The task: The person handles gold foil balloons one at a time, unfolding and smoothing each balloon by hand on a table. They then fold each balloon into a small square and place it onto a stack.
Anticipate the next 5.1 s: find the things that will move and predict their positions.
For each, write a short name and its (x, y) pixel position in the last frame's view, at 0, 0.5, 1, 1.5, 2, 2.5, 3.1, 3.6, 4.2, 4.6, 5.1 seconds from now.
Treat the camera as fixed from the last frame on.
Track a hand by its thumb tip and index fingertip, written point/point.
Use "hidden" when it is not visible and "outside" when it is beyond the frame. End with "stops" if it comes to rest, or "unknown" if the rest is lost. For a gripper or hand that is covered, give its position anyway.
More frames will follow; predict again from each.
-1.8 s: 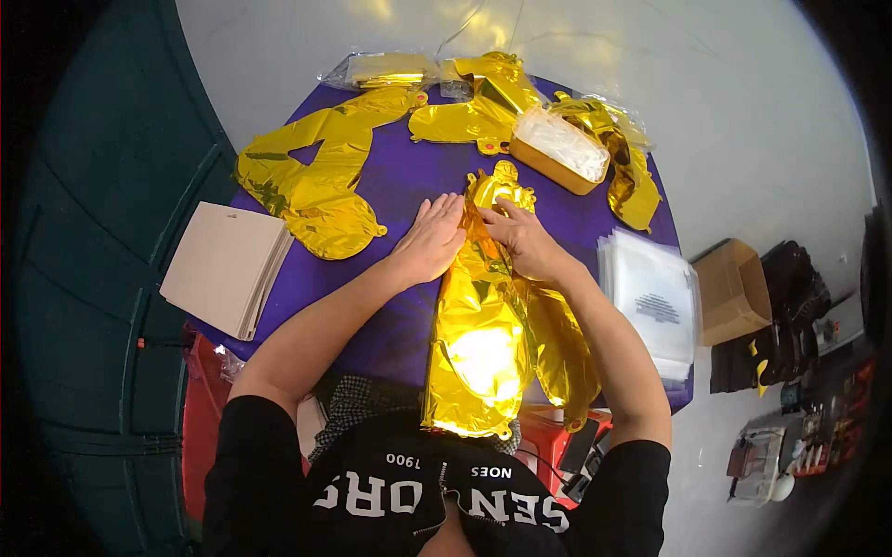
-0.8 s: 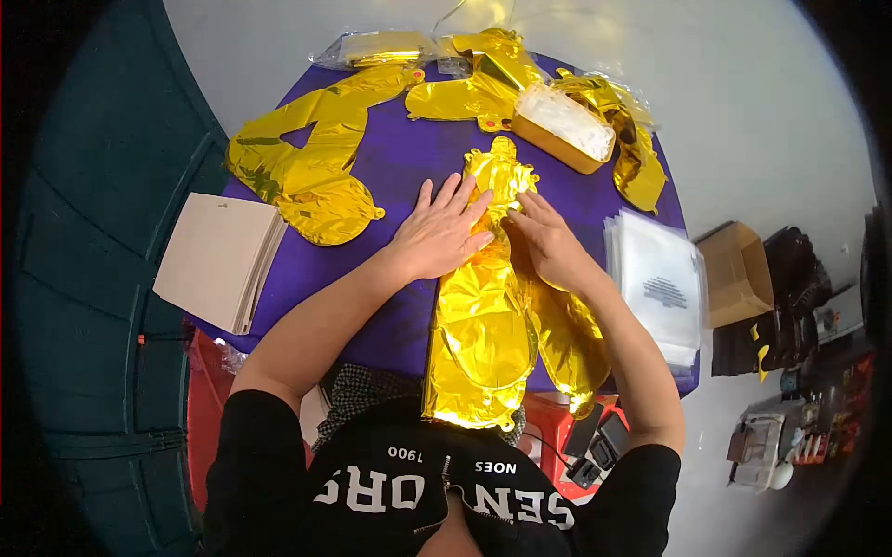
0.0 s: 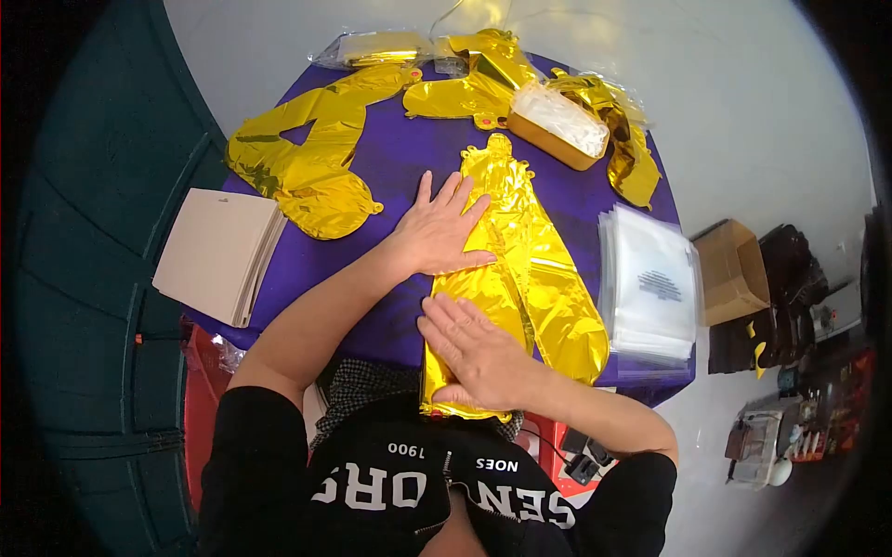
gold foil balloon: (502, 278) (507, 277) (512, 282) (512, 286) (512, 284) (509, 286) (493, 278) (489, 279) stops
left hand: (487, 255)/(482, 195) (488, 248)/(490, 190) (500, 300)/(496, 244) (499, 333)/(502, 248) (490, 342)/(501, 249) (480, 347)/(504, 264) (480, 347)/(507, 269) (475, 339)/(510, 274) stops
right hand: (434, 396)/(430, 324) (455, 384)/(469, 310) (521, 358)/(530, 347) (597, 359)/(611, 366) (618, 344)/(618, 345) (611, 343)/(609, 340) (497, 326)/(511, 337) (551, 286)/(563, 249) (507, 291)/(526, 237) (510, 254)/(537, 212) (508, 326)/(526, 272)

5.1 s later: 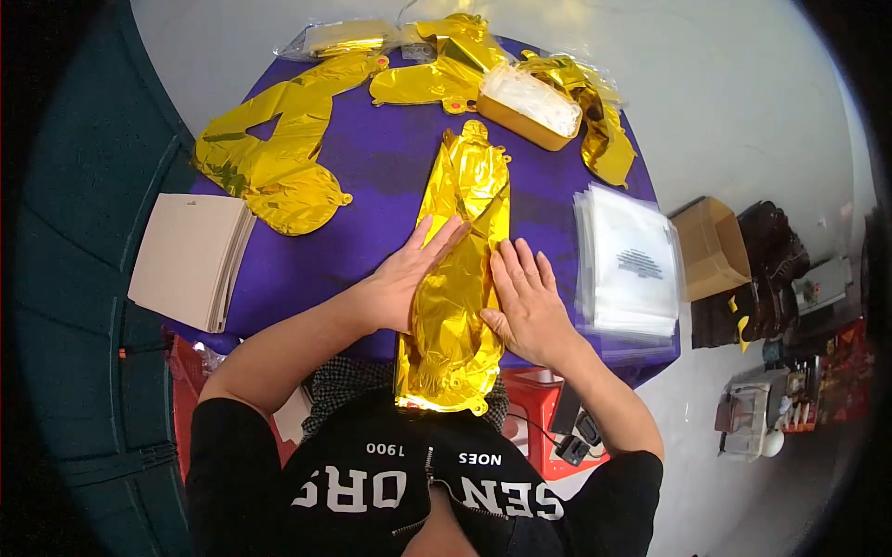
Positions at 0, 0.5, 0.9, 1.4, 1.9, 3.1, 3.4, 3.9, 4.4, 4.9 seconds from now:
gold foil balloon: (460, 270) (461, 271) (454, 269) (457, 279) (457, 279) (448, 294) (444, 303) (437, 289) (449, 246) (456, 256)
left hand: (451, 328)/(483, 258) (453, 330)/(477, 244) (401, 253)/(446, 204) (385, 292)/(420, 290) (384, 291)/(417, 288) (402, 322)/(399, 310) (397, 331)/(393, 320) (385, 327)/(379, 322) (403, 302)/(374, 307) (393, 311)/(382, 314)
right hand: (486, 312)/(502, 256) (474, 365)/(470, 300) (474, 370)/(469, 304) (488, 383)/(487, 302) (483, 363)/(467, 336) (516, 361)/(512, 337) (495, 352)/(489, 334) (498, 344)/(487, 327) (486, 317)/(517, 264) (497, 330)/(527, 275)

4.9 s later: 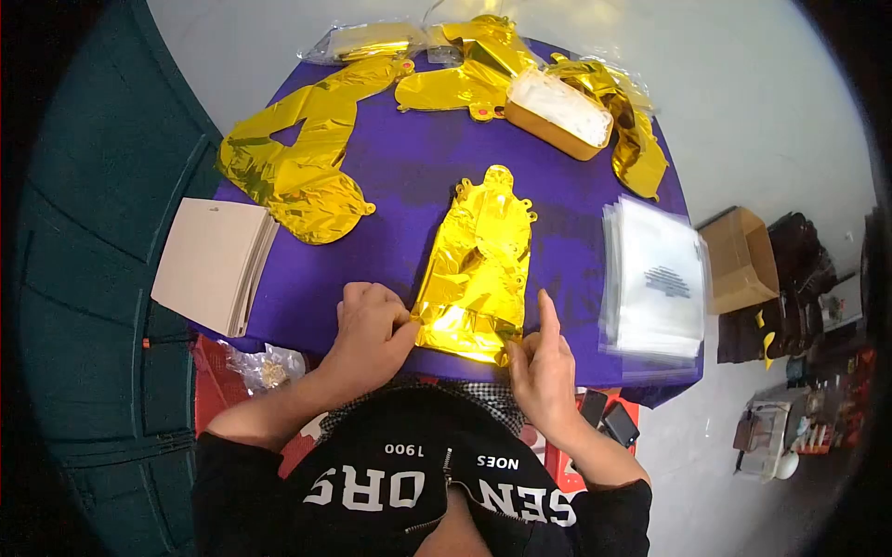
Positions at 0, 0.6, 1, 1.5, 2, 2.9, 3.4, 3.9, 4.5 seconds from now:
gold foil balloon: (478, 273) (490, 314) (493, 319) (491, 345) (478, 375) (452, 389) (445, 394) (444, 399) (435, 442)
left hand: (411, 326)/(401, 328) (427, 370)/(409, 352) (443, 388)/(467, 359) (434, 415)/(454, 388) (385, 400)/(377, 388) (402, 398)/(401, 396) (399, 395)/(407, 400) (404, 395)/(421, 391) (395, 394)/(407, 392)
right hand: (516, 348)/(550, 295) (525, 389)/(553, 351) (520, 390)/(532, 368) (514, 406)/(497, 417) (495, 415)/(483, 410) (467, 432)/(455, 422) (480, 414)/(464, 415) (478, 412)/(464, 410) (481, 420)/(475, 423)

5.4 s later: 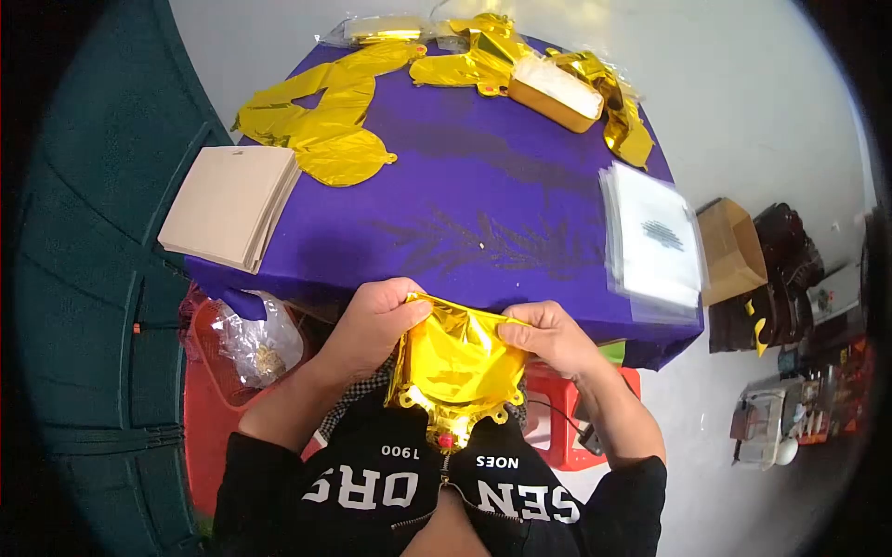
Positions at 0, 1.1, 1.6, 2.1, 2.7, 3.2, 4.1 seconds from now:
gold foil balloon: (457, 362) (490, 208) (498, 204) (491, 205) (487, 196) (478, 177) (489, 175)
left hand: (426, 306)/(433, 313) (452, 202)/(463, 189) (457, 194)/(449, 145) (455, 197)/(463, 185) (455, 178)/(467, 178) (452, 182)/(465, 177) (465, 194)/(477, 184)
right hand: (500, 328)/(495, 345) (529, 199)/(513, 194) (533, 190)/(516, 190) (522, 185)/(506, 185) (511, 205)/(500, 200) (550, 181)/(531, 190) (502, 250)/(492, 211)

